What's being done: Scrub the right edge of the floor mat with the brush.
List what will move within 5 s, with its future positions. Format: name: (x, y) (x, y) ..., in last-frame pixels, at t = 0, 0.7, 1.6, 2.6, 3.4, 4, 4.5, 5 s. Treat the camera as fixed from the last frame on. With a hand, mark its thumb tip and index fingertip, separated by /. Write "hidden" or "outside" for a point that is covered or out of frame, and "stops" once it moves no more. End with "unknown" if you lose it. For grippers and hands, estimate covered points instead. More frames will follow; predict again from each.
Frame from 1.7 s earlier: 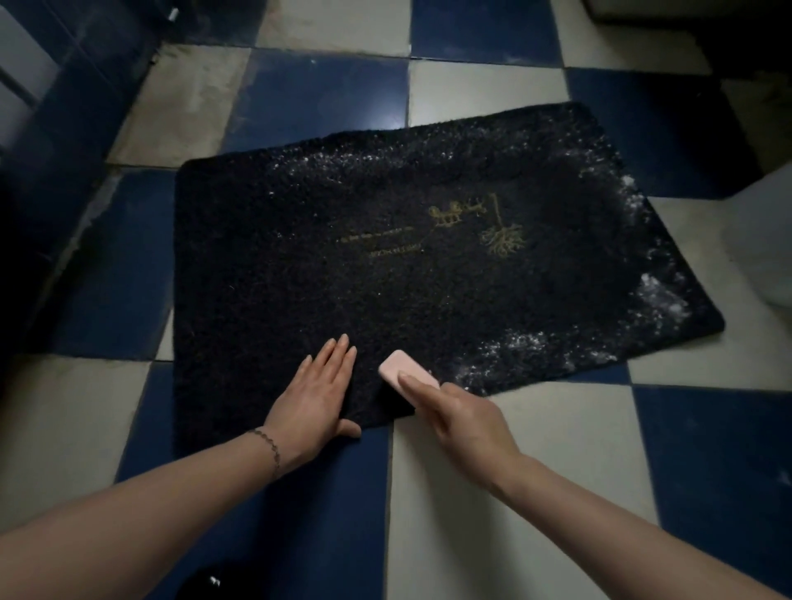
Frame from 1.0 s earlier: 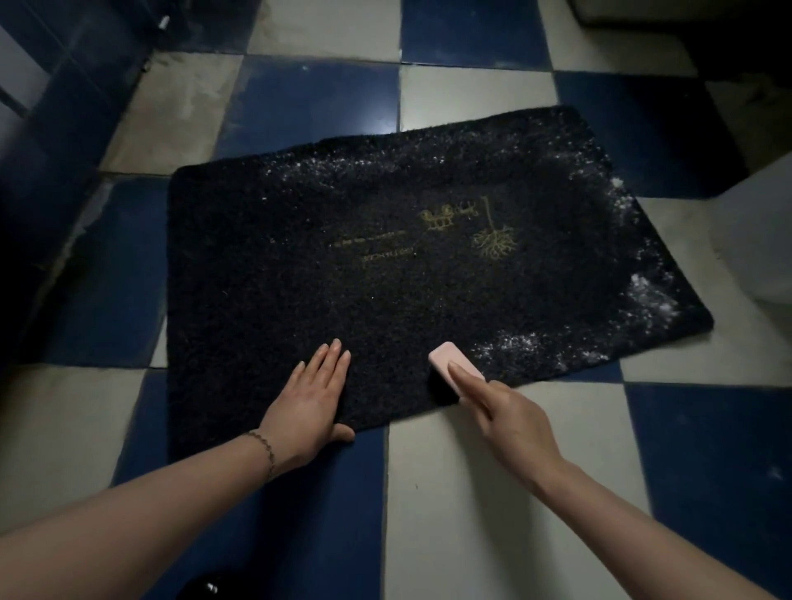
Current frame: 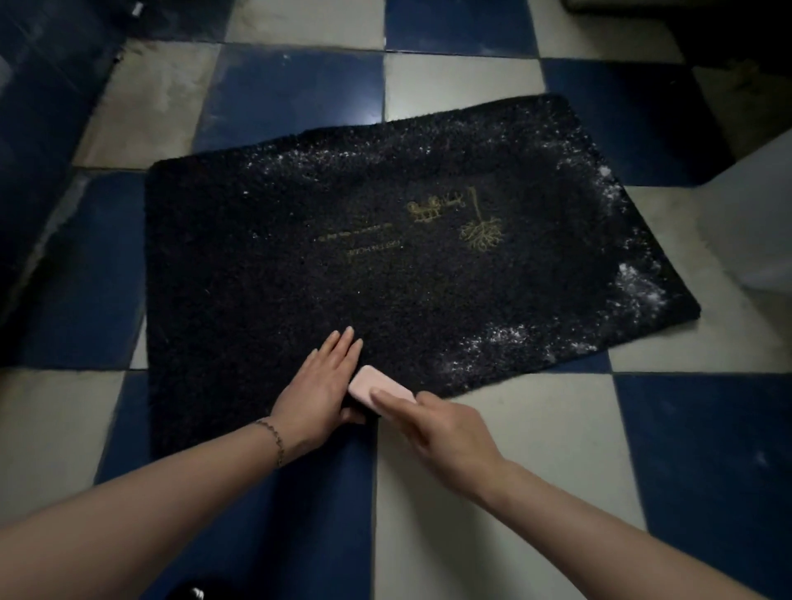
pink scrub brush: (380, 390) (411, 371) (399, 376) (461, 367) (483, 341) (448, 343) (390, 375) (430, 385)
black floor mat with gold print: (390, 260) (392, 259) (391, 259) (390, 258) (390, 259) (390, 259) (369, 274) (369, 274)
left hand: (367, 408)/(358, 331) (369, 409)/(357, 327) (375, 406)/(366, 326) (376, 408)/(369, 323) (381, 409)/(374, 323) (378, 410)/(369, 318) (357, 415)/(340, 332) (352, 415)/(338, 331)
right hand: (399, 425)/(375, 392) (430, 406)/(405, 370) (416, 403)/(391, 372) (470, 398)/(466, 357) (485, 367)/(476, 333) (453, 368)/(440, 339) (395, 407)/(378, 373) (447, 419)/(431, 376)

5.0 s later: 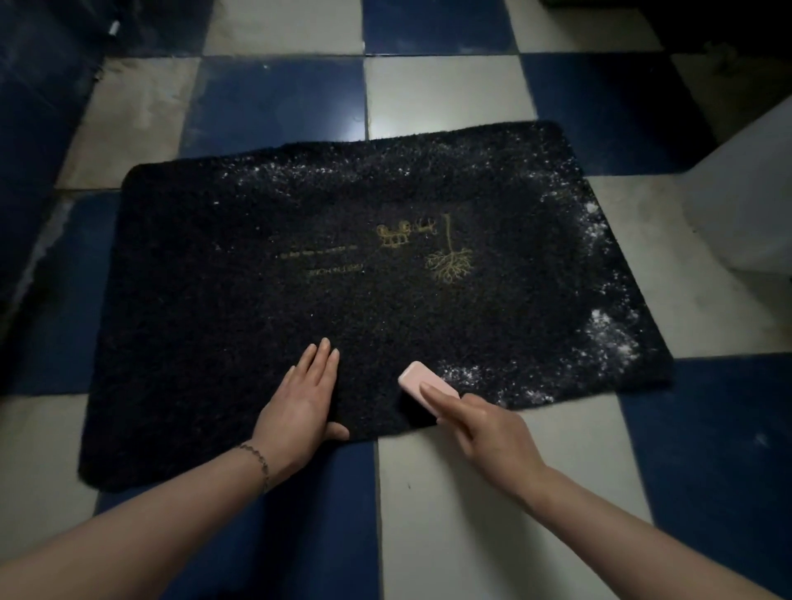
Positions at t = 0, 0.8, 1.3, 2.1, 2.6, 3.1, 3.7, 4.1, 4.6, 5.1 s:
pink scrub brush: (427, 387) (446, 379) (434, 372) (467, 385) (411, 377) (455, 368) (474, 373) (429, 387) (451, 382) (503, 373)
left hand: (352, 422)/(333, 339) (374, 420)/(364, 337) (374, 420)/(361, 339) (374, 417)/(357, 338) (404, 417)/(385, 358) (377, 412)/(383, 358) (410, 403)/(383, 356) (404, 406)/(384, 359) (417, 404)/(392, 360) (424, 406)/(395, 363)
right hand: (446, 420)/(428, 378) (452, 411)/(438, 375) (445, 403)/(427, 370) (475, 417)/(462, 377) (411, 405)/(404, 364) (456, 404)/(450, 363) (478, 407)/(471, 367) (439, 418)/(421, 384) (458, 415)/(446, 378) (509, 405)/(502, 368)

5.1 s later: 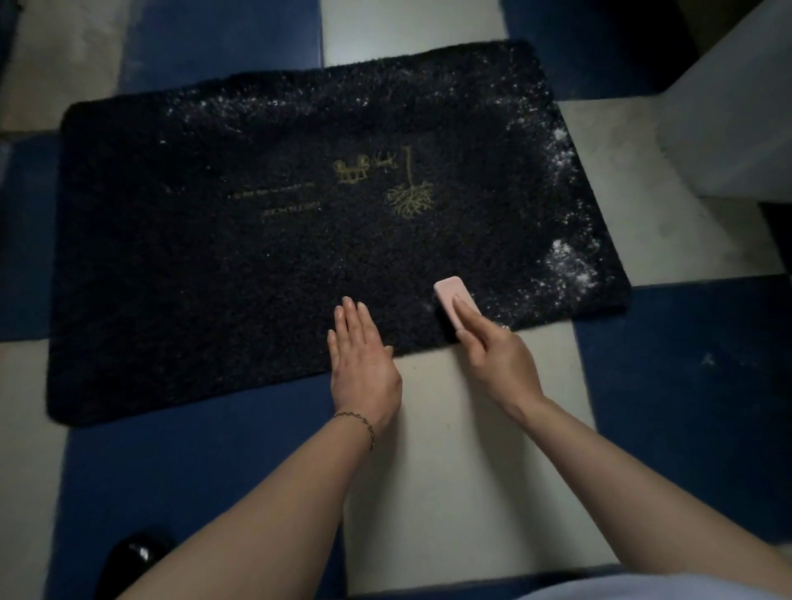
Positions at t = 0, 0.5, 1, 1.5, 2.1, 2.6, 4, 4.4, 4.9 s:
pink scrub brush: (457, 304) (423, 307) (427, 307) (467, 296) (461, 300) (402, 311) (441, 304) (458, 318) (406, 325)
black floor mat with gold print: (321, 215) (319, 216) (316, 219) (314, 218) (314, 218) (291, 211) stops
left hand: (381, 340)/(350, 299) (384, 341)/(352, 300) (384, 339)/(352, 299) (384, 339)/(352, 298) (389, 339)/(359, 296) (371, 336)/(345, 293) (376, 332)/(368, 286) stops
right hand: (462, 334)/(456, 299) (431, 336)/(420, 304) (432, 340)/(423, 303) (471, 322)/(463, 289) (467, 328)/(457, 295) (407, 343)/(396, 306) (443, 330)/(437, 295) (462, 350)/(456, 311) (410, 355)/(398, 319)

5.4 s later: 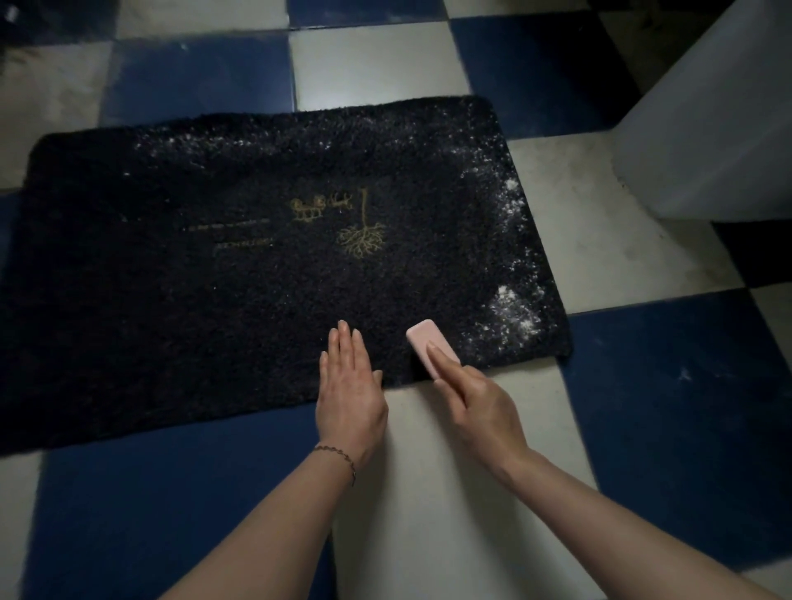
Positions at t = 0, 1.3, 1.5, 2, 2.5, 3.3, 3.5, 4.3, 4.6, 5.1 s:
pink scrub brush: (432, 348) (465, 339) (456, 343) (426, 364) (394, 360) (404, 372) (431, 368) (434, 369) (387, 361) (453, 365)
black floor mat with gold print: (270, 255) (268, 256) (266, 256) (256, 251) (253, 250) (255, 251) (254, 251) (233, 237) stops
left hand: (372, 362)/(348, 322) (374, 368)/(349, 327) (384, 366)/(360, 326) (381, 376)/(363, 331) (377, 379)/(357, 336) (372, 378)/(357, 333) (380, 377)/(356, 333) (373, 377)/(350, 334) (368, 380)/(352, 335) (374, 378)/(352, 335)
right hand: (434, 383)/(428, 346) (471, 369)/(462, 332) (457, 374)/(449, 340) (435, 395)/(420, 358) (399, 389)/(388, 352) (409, 404)/(397, 368) (444, 401)/(428, 360) (441, 400)/(428, 363) (393, 388)/(380, 353) (458, 399)/(450, 359)

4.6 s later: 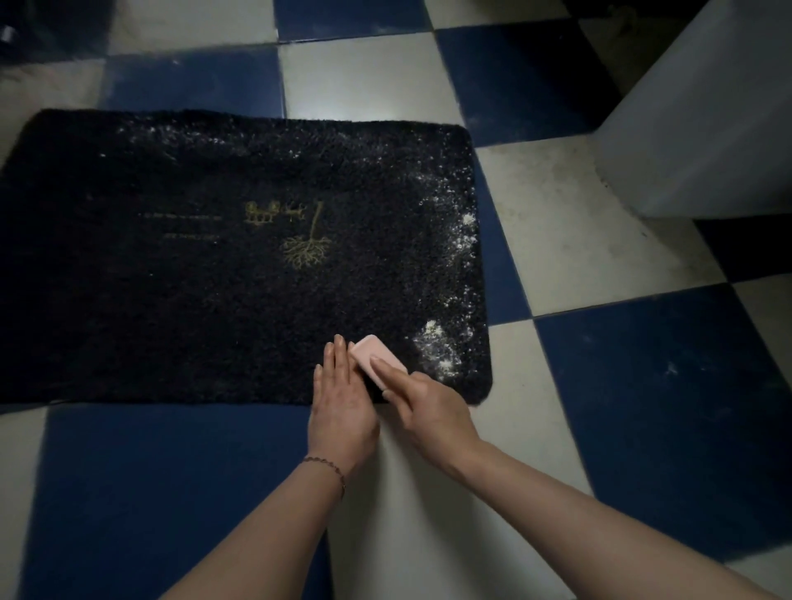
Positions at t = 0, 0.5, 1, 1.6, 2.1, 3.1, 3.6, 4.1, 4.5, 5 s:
pink scrub brush: (377, 362) (443, 364) (468, 374) (459, 369) (419, 354) (477, 355) (412, 359) (449, 338) (464, 316) (409, 353)
left hand: (360, 383)/(344, 339) (366, 380)/(344, 338) (394, 377)/(368, 334) (394, 378)/(368, 335) (402, 374)/(376, 332) (402, 375)/(375, 332) (403, 373)/(375, 328) (393, 368)/(370, 327) (383, 367)/(357, 328) (382, 361)/(356, 319)
right hand: (384, 389)/(370, 354) (448, 398)/(440, 359) (473, 405)/(465, 369) (469, 403)/(454, 364) (426, 383)/(412, 348) (485, 389)/(476, 351) (421, 385)/(406, 350) (455, 372)/(447, 335) (469, 339)/(459, 310) (419, 381)/(404, 349)

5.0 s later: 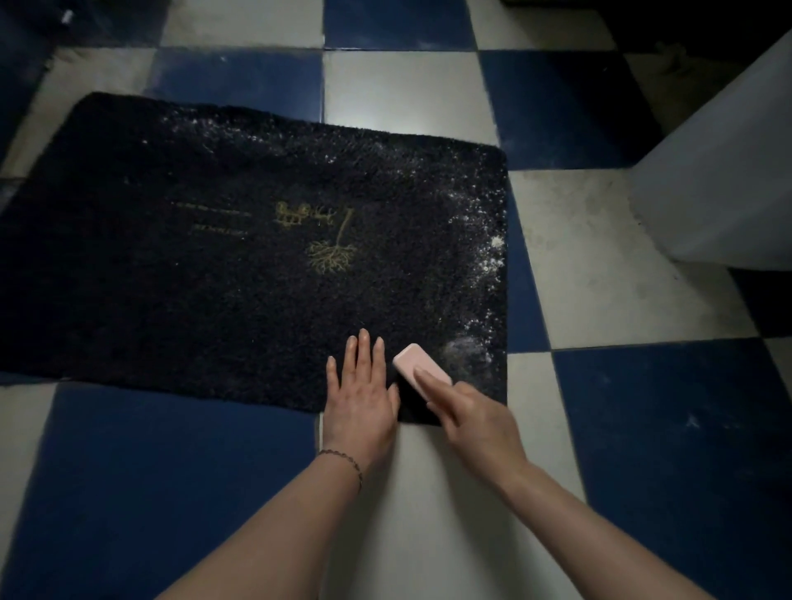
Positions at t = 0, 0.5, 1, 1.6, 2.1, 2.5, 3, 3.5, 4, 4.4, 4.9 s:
pink scrub brush: (422, 372) (448, 365) (483, 367) (485, 381) (448, 374) (490, 364) (473, 388) (462, 404) (456, 375) (480, 316) (483, 343)
left hand: (393, 376)/(372, 331) (393, 376)/(372, 332) (393, 377)/(373, 334) (393, 376)/(373, 333) (394, 376)/(373, 332) (397, 377)/(373, 333) (404, 377)/(392, 332) stops
right hand: (428, 403)/(417, 368) (449, 399)/(443, 361) (486, 399)/(479, 363) (490, 414)/(485, 377) (456, 406)/(446, 369) (492, 399)/(486, 361) (479, 428)/(470, 384) (464, 447)/(458, 401) (459, 420)/(446, 378) (478, 343)/(473, 311) (482, 371)/(477, 336)

